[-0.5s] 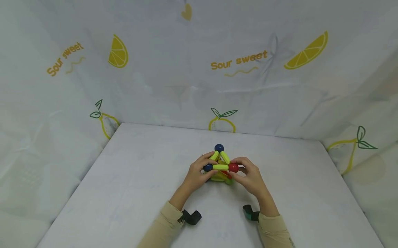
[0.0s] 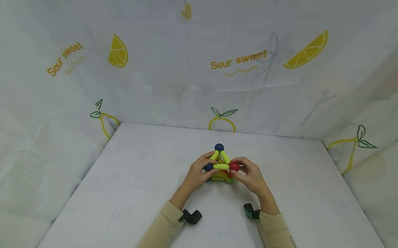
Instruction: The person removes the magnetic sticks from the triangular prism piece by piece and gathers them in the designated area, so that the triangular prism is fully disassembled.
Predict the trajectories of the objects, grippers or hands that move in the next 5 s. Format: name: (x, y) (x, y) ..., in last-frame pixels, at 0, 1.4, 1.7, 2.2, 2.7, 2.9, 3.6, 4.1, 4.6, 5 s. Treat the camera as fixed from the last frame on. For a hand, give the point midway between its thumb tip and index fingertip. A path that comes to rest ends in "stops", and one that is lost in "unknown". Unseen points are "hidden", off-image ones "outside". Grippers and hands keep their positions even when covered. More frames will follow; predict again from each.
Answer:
red magnetic ball: (234, 167) (239, 164) (245, 161) (251, 157) (249, 149) stops
right hand: (238, 166) (242, 162) (248, 160) (255, 155) (254, 148) (253, 149) (256, 146) (248, 156) (233, 167) (230, 167)

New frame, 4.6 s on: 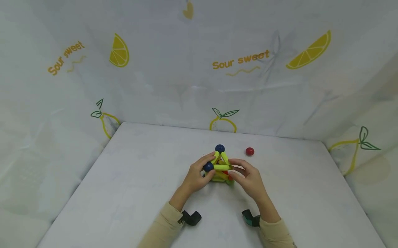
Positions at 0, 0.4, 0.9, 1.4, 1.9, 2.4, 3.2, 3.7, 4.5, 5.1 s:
short lime magnetic stick: (221, 167) (221, 167) (222, 167) (222, 167) (236, 161) (259, 159) (264, 161) stops
right hand: (234, 168) (232, 168) (227, 168) (229, 169) (244, 163) (267, 160) (272, 160) (274, 162) (277, 157) (251, 156)

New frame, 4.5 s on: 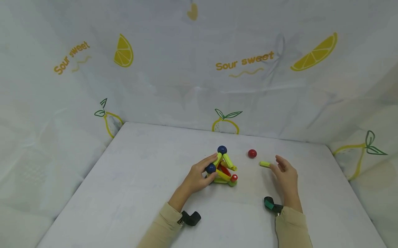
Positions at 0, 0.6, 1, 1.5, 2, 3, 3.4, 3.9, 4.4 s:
short lime magnetic stick: (228, 161) (228, 161) (228, 161) (228, 161) (231, 157) (233, 159) (248, 157) (267, 162) (268, 167)
right hand: (280, 160) (253, 158) (236, 163) (232, 162) (236, 160) (240, 159) (255, 159) (273, 163) (276, 168)

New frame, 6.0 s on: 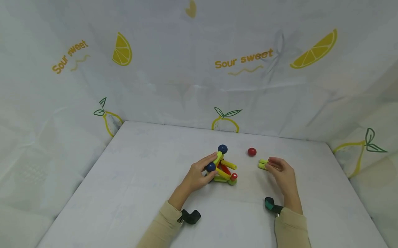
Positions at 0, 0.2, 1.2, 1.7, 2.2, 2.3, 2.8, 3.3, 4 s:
short red magnetic stick: (234, 177) (234, 177) (234, 177) (234, 177) (235, 176) (235, 175) (247, 169) (265, 168) (265, 169)
right hand: (273, 162) (267, 162) (242, 174) (238, 176) (238, 177) (239, 176) (254, 169) (274, 168) (275, 171)

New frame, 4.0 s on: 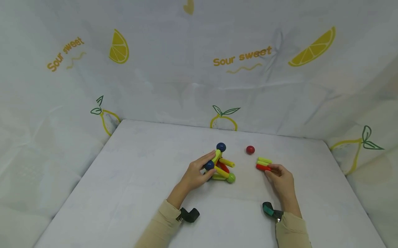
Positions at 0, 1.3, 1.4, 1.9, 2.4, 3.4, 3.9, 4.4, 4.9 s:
long yellow magnetic stick: (227, 163) (227, 163) (227, 163) (227, 163) (227, 162) (233, 162) (249, 159) (282, 161) (293, 164)
right hand: (273, 169) (267, 165) (261, 166) (242, 166) (233, 164) (242, 162) (260, 159) (294, 162) (306, 165)

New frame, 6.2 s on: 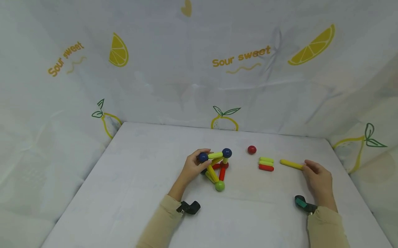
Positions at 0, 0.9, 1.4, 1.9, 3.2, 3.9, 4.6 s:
blue magnetic ball: (227, 153) (227, 153) (227, 153) (228, 153) (229, 154) (239, 149) (237, 149)
right hand: (311, 163) (245, 152) (230, 153) (231, 153) (233, 153) (242, 147) (242, 148)

